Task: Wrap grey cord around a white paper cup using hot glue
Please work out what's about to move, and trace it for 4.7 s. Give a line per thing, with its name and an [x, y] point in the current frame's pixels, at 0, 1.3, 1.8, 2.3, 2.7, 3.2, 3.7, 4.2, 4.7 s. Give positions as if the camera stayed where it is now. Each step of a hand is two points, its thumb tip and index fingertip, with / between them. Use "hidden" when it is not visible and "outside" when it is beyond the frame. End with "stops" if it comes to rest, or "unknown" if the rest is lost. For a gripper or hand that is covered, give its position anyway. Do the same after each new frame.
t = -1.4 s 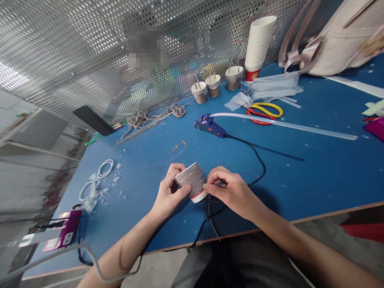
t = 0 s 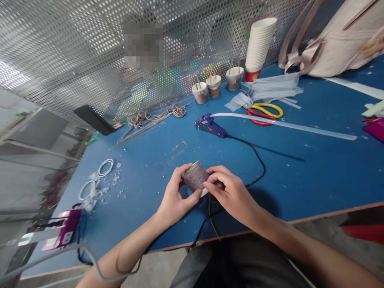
cord-wrapped paper cup: [196, 178] [192, 176] [190, 174] [190, 175] [192, 177] [179, 165] [176, 163] [172, 159] [175, 158]
blue hot glue gun: [211, 126] [211, 126] [211, 126] [211, 126] [211, 126] [211, 126] [209, 124] [208, 131] [209, 151]
grey cord strand: [210, 213] [210, 211] [209, 211] [209, 211] [209, 211] [209, 193] [207, 188] stops
left hand: [198, 188]/[193, 166] [194, 185]/[184, 167] [194, 184]/[182, 165] [195, 186]/[185, 177] [197, 187]/[185, 179] [184, 175]/[172, 168] [182, 171]/[171, 168] [177, 167]/[167, 164] [180, 166]/[171, 162]
right hand: [206, 181]/[208, 189] [209, 179]/[210, 188] [207, 186]/[206, 192] [203, 187]/[204, 191] [207, 184]/[208, 190] [239, 142]/[242, 135] [209, 133]/[210, 124] [211, 141]/[213, 137] [209, 160]/[213, 167]

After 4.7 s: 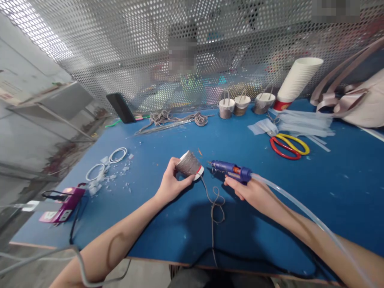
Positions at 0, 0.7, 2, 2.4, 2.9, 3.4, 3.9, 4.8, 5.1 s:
blue hot glue gun: [232, 171] [226, 186] [226, 191] [230, 187] [233, 184] [236, 182] [237, 182] [238, 179] [242, 174]
left hand: [193, 175]/[185, 169] [196, 176]/[187, 171] [198, 177]/[190, 171] [197, 178]/[190, 171] [197, 179]/[190, 171] [196, 181]/[189, 171] stops
right hand: [226, 178]/[227, 186] [222, 188]/[228, 198] [223, 193]/[233, 202] [226, 190]/[238, 200] [228, 188]/[237, 199] [229, 189]/[244, 202] [230, 188]/[244, 201] [230, 186]/[244, 198] [233, 181]/[247, 196]

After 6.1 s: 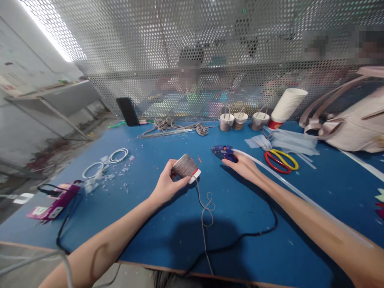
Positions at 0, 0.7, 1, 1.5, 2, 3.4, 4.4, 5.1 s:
cord-wrapped paper cup: [186, 168] [194, 177] [193, 179] [196, 188] stops
grey cord strand: [205, 209] [207, 222] [213, 222] stops
left hand: [191, 177]/[184, 167] [197, 188]/[189, 180] [195, 190]/[186, 186] [201, 196]/[192, 190] [201, 197]/[192, 190] [201, 195]/[192, 190] [200, 195]/[191, 189] [200, 194]/[193, 186]
right hand: [224, 159]/[225, 156] [203, 195]/[207, 184] [203, 194]/[207, 193] [209, 194]/[209, 199] [209, 195]/[210, 199] [209, 194]/[211, 199] [209, 192]/[210, 198] [208, 192]/[209, 196]

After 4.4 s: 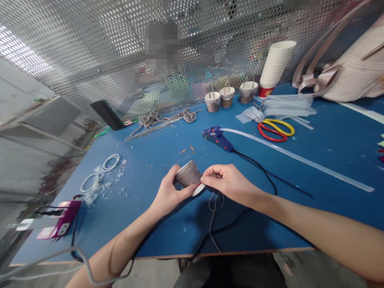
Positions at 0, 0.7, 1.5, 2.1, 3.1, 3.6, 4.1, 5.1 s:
left hand: [194, 184]/[185, 180] [194, 184]/[186, 177] [186, 180]/[187, 180] [185, 177]/[190, 168] [191, 184]/[185, 174] [192, 184]/[187, 176] [192, 184]/[185, 177] [193, 187]/[184, 180]
right hand: [202, 180]/[204, 185] [202, 179]/[204, 183] [202, 176]/[205, 178] [202, 180]/[206, 184] [202, 186]/[199, 187] [201, 187]/[198, 189] [204, 182]/[201, 184] [203, 181]/[204, 184]

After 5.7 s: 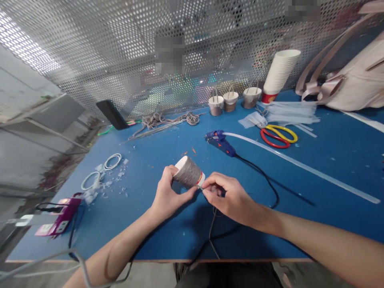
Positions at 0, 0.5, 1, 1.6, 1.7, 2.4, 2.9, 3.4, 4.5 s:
cord-wrapped paper cup: [189, 172] [176, 159] [175, 158] [175, 159] [176, 160] [182, 163] [191, 170] [193, 172] [197, 185]
blue hot glue gun: [220, 142] [220, 142] [216, 140] [204, 174] [204, 179] [212, 160] [209, 163] [211, 169] [209, 184]
grey cord strand: [214, 214] [208, 204] [205, 205] [204, 205] [205, 205] [204, 203] [206, 205] [203, 207] [195, 217]
left hand: [193, 185]/[182, 179] [183, 172]/[170, 165] [182, 170]/[171, 165] [182, 169]/[172, 165] [183, 169]/[173, 165] [186, 174]/[181, 164] [193, 183]/[192, 167] [188, 180]/[195, 162] [191, 186]/[200, 175]
right hand: [205, 191]/[203, 195] [236, 165]/[233, 166] [213, 144]/[214, 140] [203, 178]/[212, 182] [202, 180]/[211, 182] [205, 170]/[213, 167] [202, 172]/[210, 168] [204, 177]/[209, 173] [205, 190]/[207, 187]

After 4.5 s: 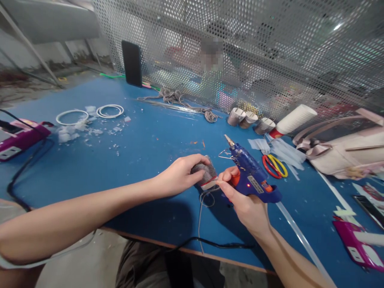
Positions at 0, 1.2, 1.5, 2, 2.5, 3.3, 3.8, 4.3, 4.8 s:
cord-wrapped paper cup: [205, 174] [207, 169] [207, 168] [206, 167] [205, 166] [202, 164] stops
blue hot glue gun: [251, 174] [257, 163] [253, 162] [249, 162] [245, 162] [243, 161] [242, 162] [238, 163] [244, 163]
left hand: [198, 173]/[210, 167] [203, 179]/[203, 173] [202, 177]/[202, 172] [202, 176]/[200, 172] [205, 174]/[197, 171] [208, 174]/[201, 154] [204, 176]/[197, 166] [207, 173]/[196, 166] [205, 176]/[196, 167]
right hand: [222, 180]/[227, 179] [231, 171]/[237, 169] [230, 169]/[235, 168] [226, 169]/[231, 167] [222, 169]/[227, 168] [221, 168]/[225, 165] [220, 167]/[222, 166] [217, 170]/[219, 168] [224, 169]/[226, 168]

